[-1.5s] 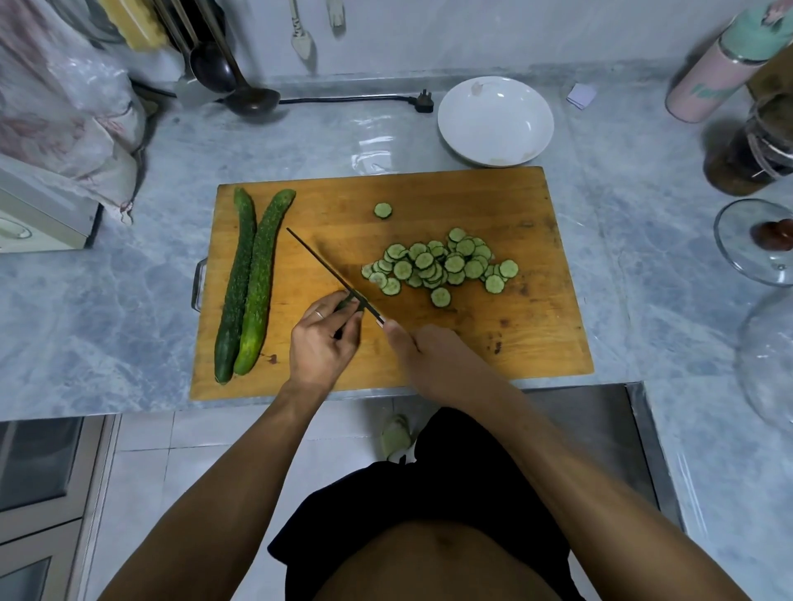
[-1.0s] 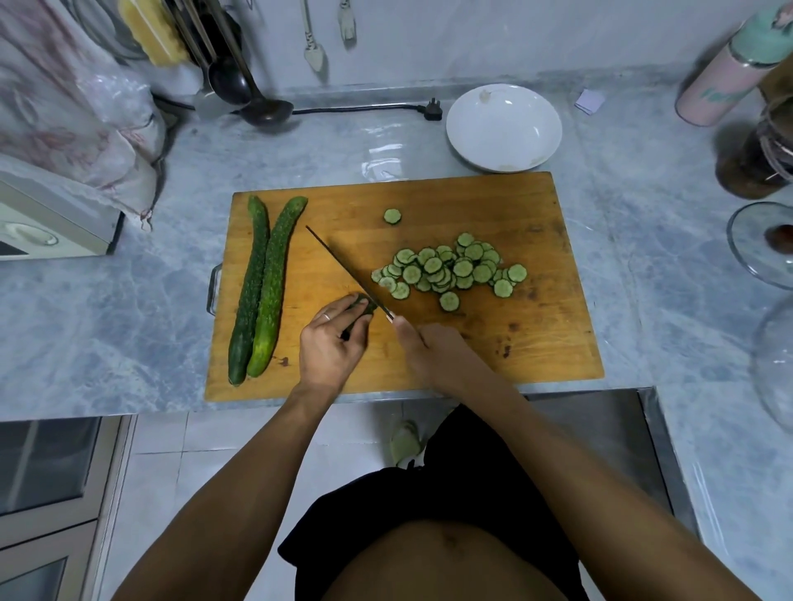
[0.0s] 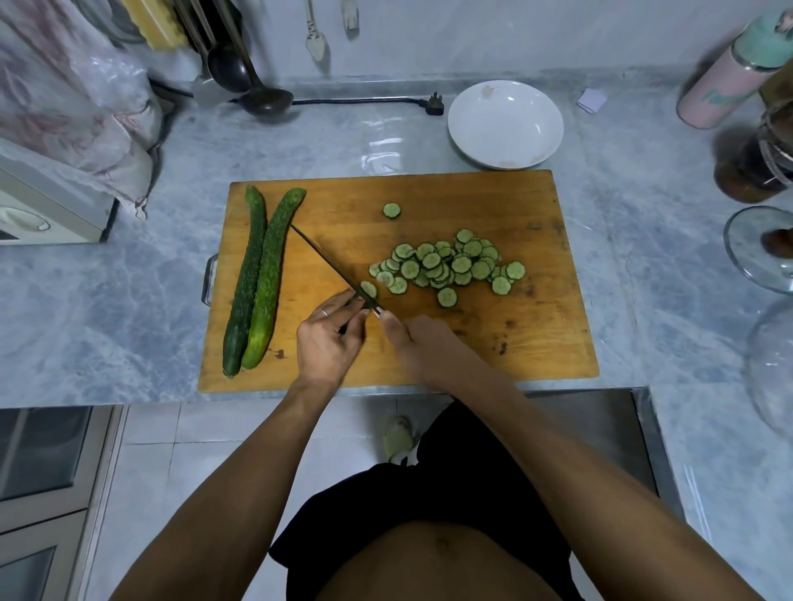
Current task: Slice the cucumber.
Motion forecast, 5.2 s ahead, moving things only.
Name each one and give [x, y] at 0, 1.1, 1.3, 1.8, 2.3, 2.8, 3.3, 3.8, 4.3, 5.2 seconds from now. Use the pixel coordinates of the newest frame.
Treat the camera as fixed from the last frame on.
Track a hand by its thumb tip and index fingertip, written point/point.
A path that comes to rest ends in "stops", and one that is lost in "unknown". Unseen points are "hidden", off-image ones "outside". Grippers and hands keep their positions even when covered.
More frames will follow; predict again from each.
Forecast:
right hand: [381, 310]/[403, 357] [395, 328]/[424, 373] [394, 329]/[422, 375] [385, 312]/[411, 361] [393, 307]/[415, 357] [391, 330]/[423, 377] [384, 318]/[410, 364] [388, 305]/[408, 354] [390, 325]/[420, 373] [379, 311]/[397, 355]

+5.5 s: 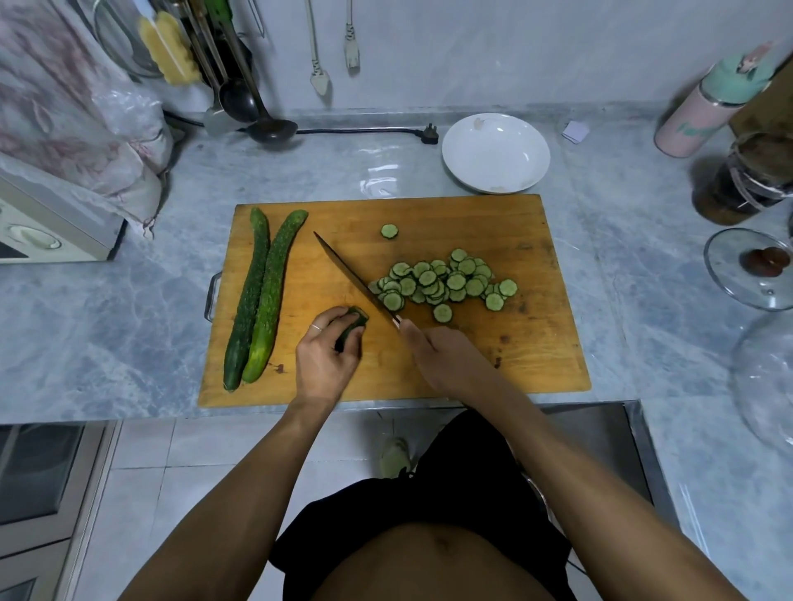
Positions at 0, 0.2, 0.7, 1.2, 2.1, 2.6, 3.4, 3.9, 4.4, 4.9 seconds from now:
black patterned cleaver: [359, 284] [345, 299] [342, 302] [341, 284] [340, 295] [336, 291] [345, 294] [345, 305] [341, 298] [346, 288]
right hand: [399, 318]/[422, 367] [391, 334]/[420, 382] [385, 334]/[413, 377] [378, 316]/[402, 359] [382, 331]/[411, 379] [372, 327]/[398, 371] [390, 333]/[422, 378] [389, 342]/[420, 385] [377, 334]/[404, 382] [382, 322]/[402, 372]

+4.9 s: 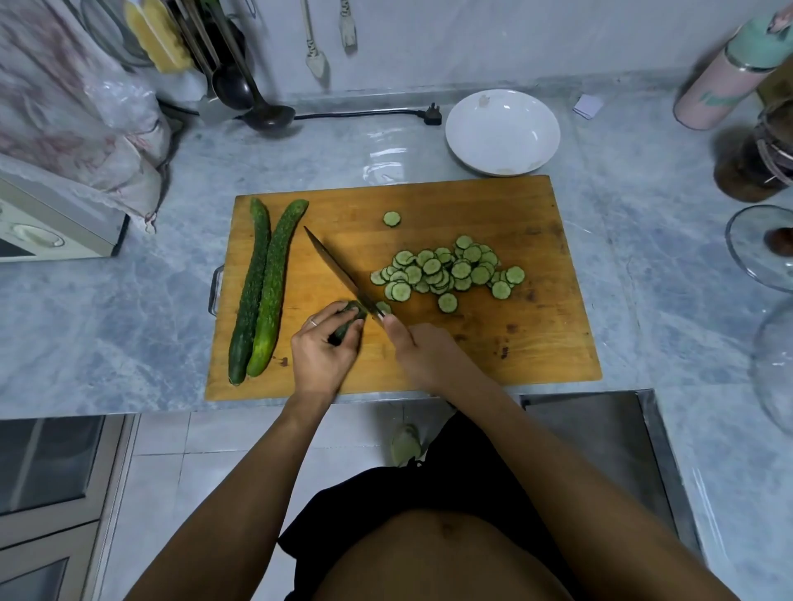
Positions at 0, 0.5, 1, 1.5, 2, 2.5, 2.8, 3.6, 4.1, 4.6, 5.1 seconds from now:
black patterned cleaver: [346, 280] [349, 287] [350, 286] [345, 284] [367, 279] [348, 295] [345, 291] [348, 259] [343, 262] [385, 249] [421, 309]
short cut cucumber piece: [344, 325] [353, 323] [352, 326] [351, 326] [356, 321] [351, 328] [348, 328] [352, 303] [349, 305] [356, 298] [356, 298]
left hand: [358, 325]/[354, 311] [362, 322]/[363, 311] [363, 322]/[364, 311] [361, 322]/[362, 312] [362, 326]/[363, 312] [361, 325]/[366, 315] [359, 322]/[362, 314] [360, 300]/[358, 286] [361, 301]/[360, 289] [341, 270]/[347, 261] [417, 294]/[420, 289]
right hand: [383, 314]/[405, 365] [391, 329]/[416, 381] [390, 331]/[415, 382] [381, 321]/[403, 371] [407, 317]/[433, 368] [392, 336]/[420, 382] [385, 332]/[413, 380] [390, 288]/[424, 338] [380, 294]/[406, 339] [429, 292]/[458, 334] [428, 333]/[470, 339]

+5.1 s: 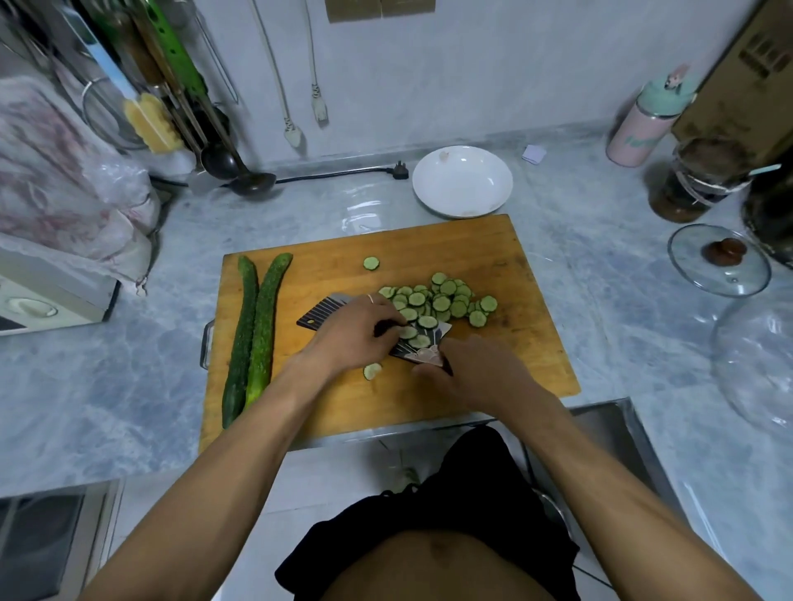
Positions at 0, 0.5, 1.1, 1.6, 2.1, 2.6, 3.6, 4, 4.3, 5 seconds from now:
black patterned cleaver: [404, 341] [403, 346] [425, 336] [414, 300] [415, 274] [383, 280] [352, 314] [341, 309] [330, 303] [331, 303]
thin notched cucumber slice: [373, 371] [373, 371] [373, 371] [373, 371] [389, 344] hidden hidden hidden hidden hidden
left hand: [399, 328]/[403, 323] [426, 336]/[404, 325] [410, 314]/[427, 319] [362, 307]/[377, 295] [389, 339]/[381, 330] [351, 348]/[342, 332] [344, 340]/[339, 338] stops
right hand: [412, 362]/[452, 365] [416, 362]/[454, 364] [441, 363]/[472, 359] [457, 334]/[495, 362] [462, 306]/[476, 347] [424, 302]/[439, 346] [393, 337]/[423, 373] [386, 332]/[415, 369] [372, 327]/[398, 361] [373, 331]/[400, 368]

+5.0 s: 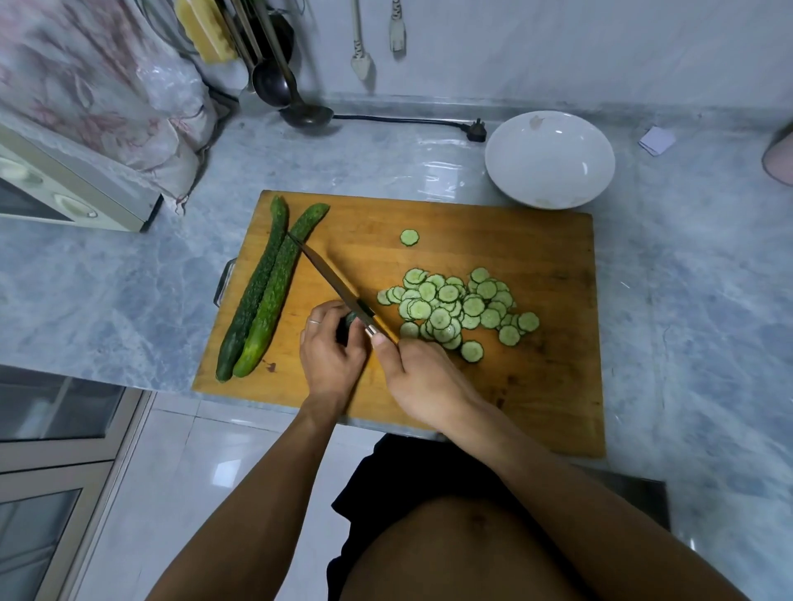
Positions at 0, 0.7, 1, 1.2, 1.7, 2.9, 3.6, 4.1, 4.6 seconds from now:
black patterned cleaver: [336, 285] [335, 292] [337, 287] [334, 281] [341, 283] [328, 284] [327, 300] [320, 289] [326, 292]
right hand: [374, 329]/[394, 377] [371, 342]/[388, 386] [373, 333]/[394, 381] [368, 324]/[385, 373] [370, 321]/[381, 369] [361, 336]/[370, 381] [355, 349]/[369, 396] [356, 339]/[362, 387] [359, 346]/[365, 390]

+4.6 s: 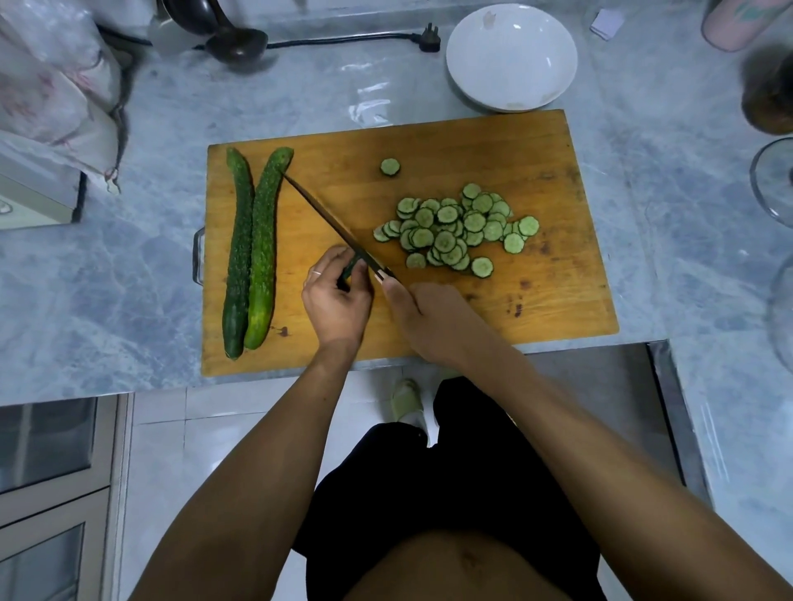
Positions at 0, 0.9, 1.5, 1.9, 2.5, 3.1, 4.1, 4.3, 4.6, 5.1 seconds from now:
black patterned cleaver: [339, 229] [336, 227] [339, 177] [337, 172] [358, 172] [427, 230] [468, 181] [481, 156] [472, 155] [365, 200]
short cut cucumber piece: [347, 273] [348, 275] [345, 228] [344, 224] [348, 225] [379, 237] [379, 237] [379, 237] [379, 237] [396, 254]
round cucumber slice: hidden [384, 286] [384, 286] [384, 286] [384, 286] [384, 286] [392, 278] [410, 256] [414, 250] hidden
left hand: [356, 265]/[358, 254] [354, 264]/[358, 260] [354, 229]/[353, 218] [355, 226]/[354, 216] [358, 232]/[353, 218] [415, 227]/[420, 227] [392, 288]/[391, 262] [410, 268]/[407, 241] [372, 256]/[376, 241] [366, 268]/[353, 258]
right hand: [388, 278]/[405, 320] [383, 272]/[399, 313] [381, 222]/[407, 285] [370, 218]/[391, 268] [387, 206]/[400, 270] [439, 267]/[482, 278] [512, 211]/[501, 267] [526, 189]/[507, 242] [514, 186]/[503, 241] [416, 240]/[448, 287]

